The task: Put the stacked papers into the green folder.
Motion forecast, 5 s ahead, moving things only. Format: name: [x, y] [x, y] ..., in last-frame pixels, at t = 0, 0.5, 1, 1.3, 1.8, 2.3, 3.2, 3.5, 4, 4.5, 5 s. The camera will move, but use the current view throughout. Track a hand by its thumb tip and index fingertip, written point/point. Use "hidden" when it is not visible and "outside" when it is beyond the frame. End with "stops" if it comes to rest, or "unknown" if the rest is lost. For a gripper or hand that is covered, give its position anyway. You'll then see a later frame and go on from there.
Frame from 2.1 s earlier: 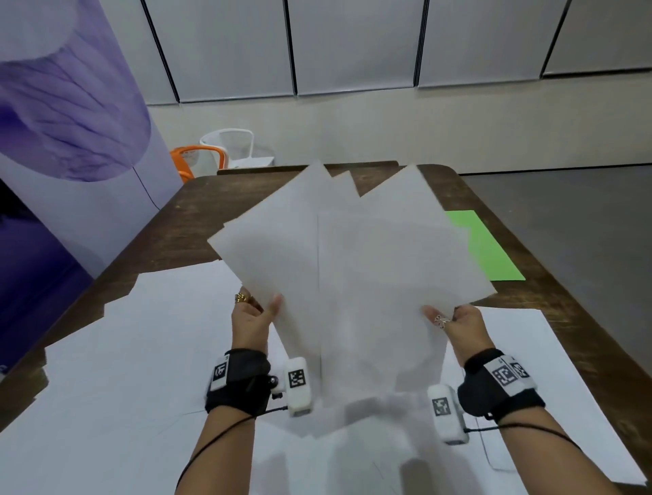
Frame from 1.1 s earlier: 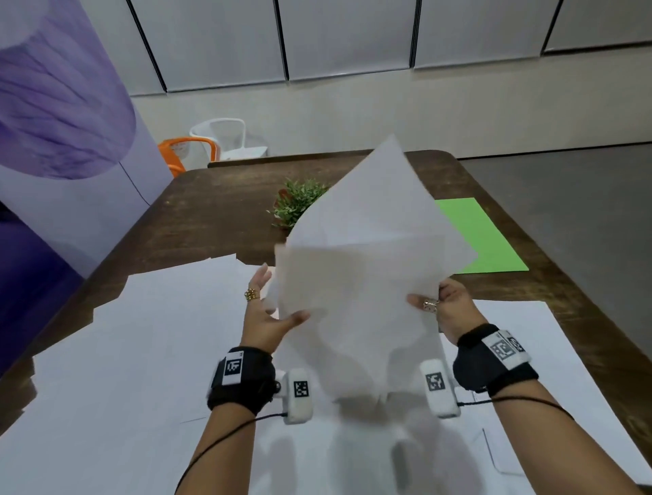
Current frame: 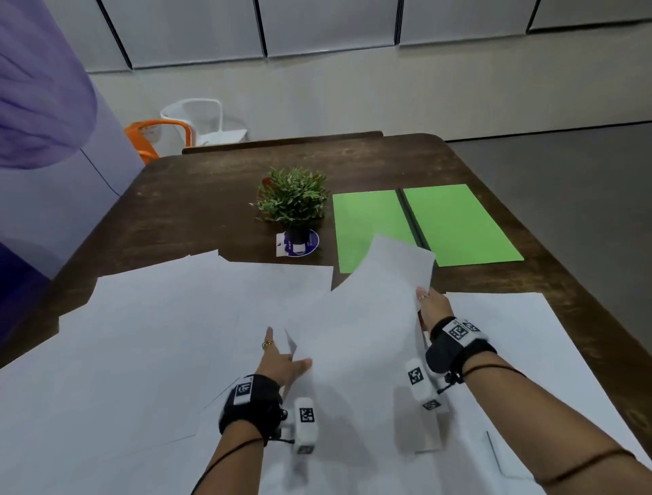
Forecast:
bunch of white paper sheets: [362, 342] [357, 359] [361, 368] [364, 367] [369, 362] [353, 387] [384, 265] [395, 252] [391, 332] [390, 359] [388, 354]
left hand: [311, 360]/[267, 332] [311, 389]/[280, 356] [300, 380]/[296, 368] [300, 380]/[301, 378] [294, 367]/[298, 374] [312, 356]/[306, 369] [310, 299]/[294, 281] [306, 285]/[283, 263] [312, 309]/[291, 303] [318, 339]/[293, 326] [319, 359]/[302, 352]
right hand: [417, 288]/[413, 291] [426, 257]/[416, 271] [464, 295]/[459, 298] [472, 296]/[466, 295] [444, 308]/[437, 306] [404, 352]/[399, 336] [425, 296]/[422, 280] [438, 277]/[441, 258] [422, 305]/[436, 275] [415, 328]/[432, 299] [420, 349]/[426, 319]

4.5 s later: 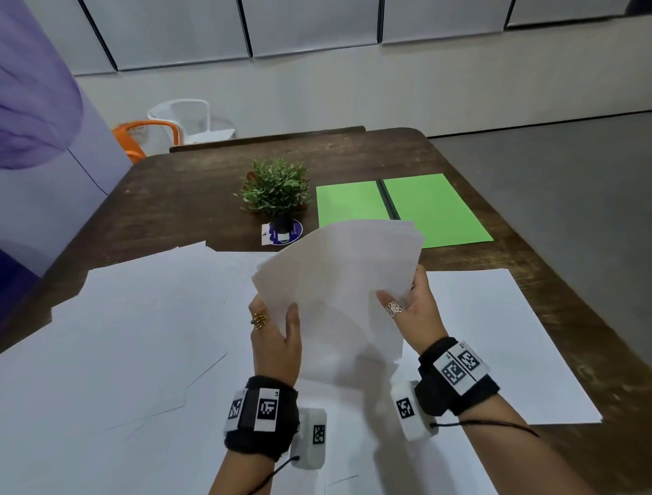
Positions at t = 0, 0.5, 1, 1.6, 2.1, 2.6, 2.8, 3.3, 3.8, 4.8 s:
bunch of white paper sheets: [341, 301] [342, 301] [390, 265] [496, 338] [509, 338] stops
bunch of white paper sheets: hidden hidden hidden hidden [363, 391] [359, 378] [359, 379] [337, 310] [341, 262] [341, 294]
left hand: [291, 304]/[269, 293] [294, 324]/[278, 318] [345, 313]/[337, 306] [474, 360]/[436, 332] [355, 410]/[317, 353] [354, 409]/[306, 361] [349, 407]/[307, 363] [299, 346]/[259, 326] [291, 313]/[275, 292] [294, 314]/[273, 309]
right hand: [378, 292]/[392, 264] [385, 312]/[389, 284] [448, 303]/[446, 279] [533, 348]/[559, 326] [396, 372]/[412, 335] [400, 349]/[408, 337] [407, 348]/[403, 334] [399, 285]/[402, 271] [388, 293]/[388, 274] [381, 297]/[390, 270]

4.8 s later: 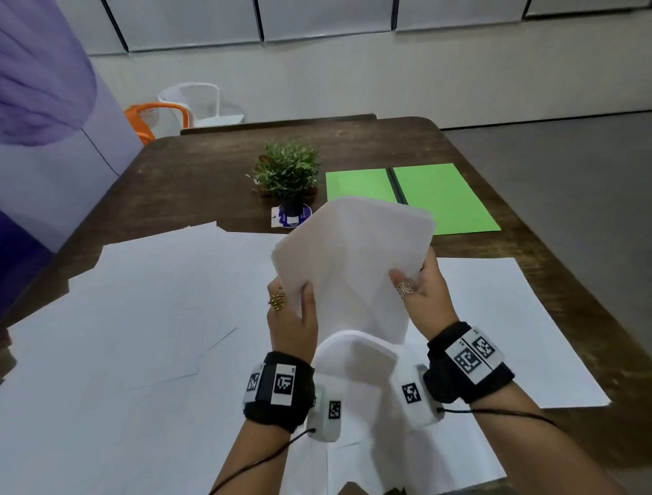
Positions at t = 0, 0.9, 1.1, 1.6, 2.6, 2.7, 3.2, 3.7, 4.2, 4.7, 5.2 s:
bunch of white paper sheets: [351, 270] [481, 316] [494, 328] [509, 329] stops
bunch of white paper sheets: hidden hidden hidden hidden [300, 386] [296, 384] [284, 382] [277, 350] [290, 355] [268, 350] [248, 332]
left hand: [307, 285]/[287, 281] [451, 333]/[436, 327] [470, 349]/[449, 335] [371, 355]/[352, 308] [288, 426]/[267, 366] [276, 410]/[268, 366] [251, 409]/[256, 364] [252, 383]/[247, 348] [259, 351]/[258, 344] [219, 363]/[182, 331] [199, 373]/[177, 342]
right hand: [392, 273]/[401, 246] [561, 349]/[549, 327] [577, 360]/[566, 343] [438, 351]/[428, 337] [331, 383]/[347, 369] [329, 380]/[349, 366] [301, 384]/[335, 369] [311, 352]/[320, 333] [321, 351]/[324, 346] [330, 349]/[332, 340] [303, 328]/[304, 320]

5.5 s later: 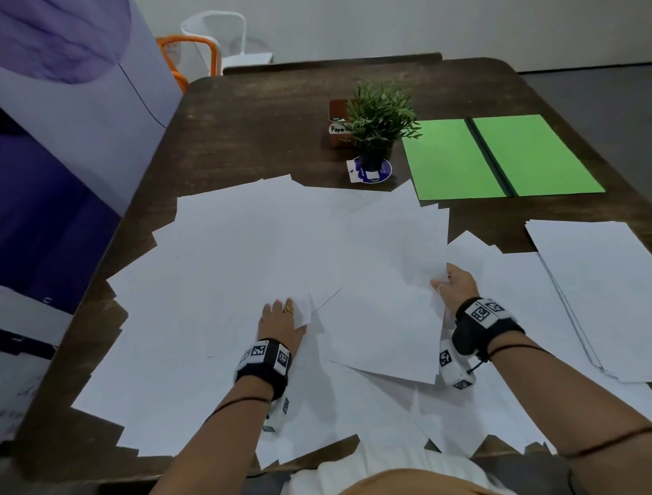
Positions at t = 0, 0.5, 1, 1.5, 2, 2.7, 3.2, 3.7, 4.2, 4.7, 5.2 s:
bunch of white paper sheets: [382, 286] [377, 278] [385, 282] [392, 288] [408, 276] [432, 229] [464, 196] [454, 237] [460, 244] [467, 251] [439, 263]
left hand: [303, 322]/[285, 297] [288, 311]/[297, 270] [375, 333]/[402, 298] [364, 287]/[322, 262] [392, 277]/[364, 269] [407, 230]/[377, 224] [430, 194]/[408, 202] [420, 219]/[400, 202] [433, 208]/[417, 180] [445, 218]/[432, 187] [410, 274]/[384, 255]
right hand: [434, 281]/[434, 271] [425, 274]/[421, 262] [453, 271]/[438, 281] [457, 299]/[454, 285] [494, 248]/[479, 252] [499, 259]/[503, 236] [530, 210]/[535, 194] [509, 238]/[537, 214] [518, 237]/[548, 203] [522, 233]/[547, 204] [507, 293]/[504, 263]

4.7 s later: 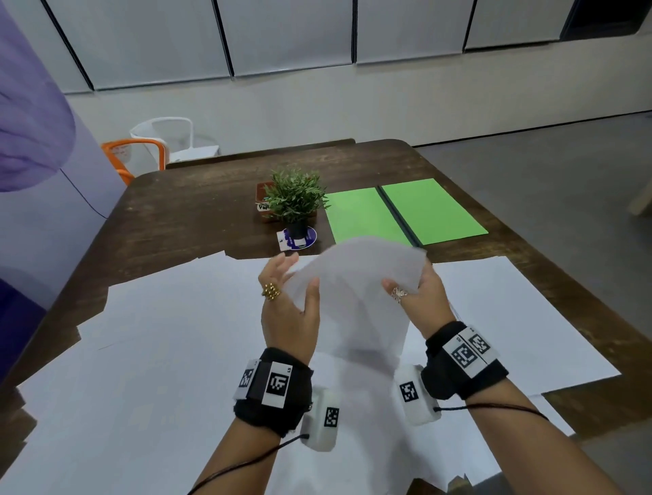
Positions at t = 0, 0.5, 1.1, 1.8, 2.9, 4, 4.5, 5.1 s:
bunch of white paper sheets: [354, 301] [349, 314] [457, 291] [519, 326] stops
bunch of white paper sheets: hidden hidden hidden hidden [383, 393] [336, 370] [334, 361] [334, 347]
left hand: [312, 278]/[288, 255] [311, 329]/[287, 314] [431, 295]/[413, 291] [457, 368]/[434, 323] [391, 432]/[372, 373] [313, 418]/[278, 376] [316, 405]/[294, 362] [274, 398]/[241, 379]
right hand: [384, 280]/[394, 255] [400, 332]/[395, 306] [542, 310]/[534, 290] [518, 335]/[510, 316] [398, 400]/[409, 380] [381, 375]/[399, 354] [369, 376]/[389, 354] [374, 360]/[390, 348]

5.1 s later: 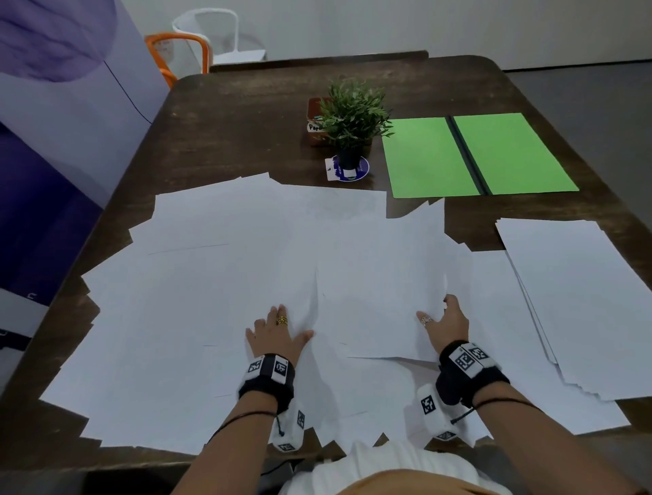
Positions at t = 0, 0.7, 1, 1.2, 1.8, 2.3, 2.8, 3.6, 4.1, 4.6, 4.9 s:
bunch of white paper sheets: [377, 291] [373, 301] [372, 300] [380, 273] [391, 200] [401, 250] [408, 223] [534, 241] [600, 303] [613, 304] [613, 304]
left hand: [311, 329]/[280, 304] [386, 360]/[376, 328] [367, 325]/[353, 303] [334, 284]/[302, 274] [347, 208]/[334, 201] [359, 225]/[338, 216] [336, 241]/[328, 234] [481, 265]/[463, 248] [584, 318]/[537, 280] [406, 358]/[377, 306] [386, 364]/[327, 321]
right hand: [419, 312]/[437, 302] [414, 296]/[412, 312] [412, 324]/[418, 319] [420, 305]/[420, 294] [441, 242]/[456, 209] [447, 248]/[462, 215] [470, 258]/[464, 214] [615, 300]/[605, 279] outside [492, 333]/[487, 311] [444, 349]/[460, 310]

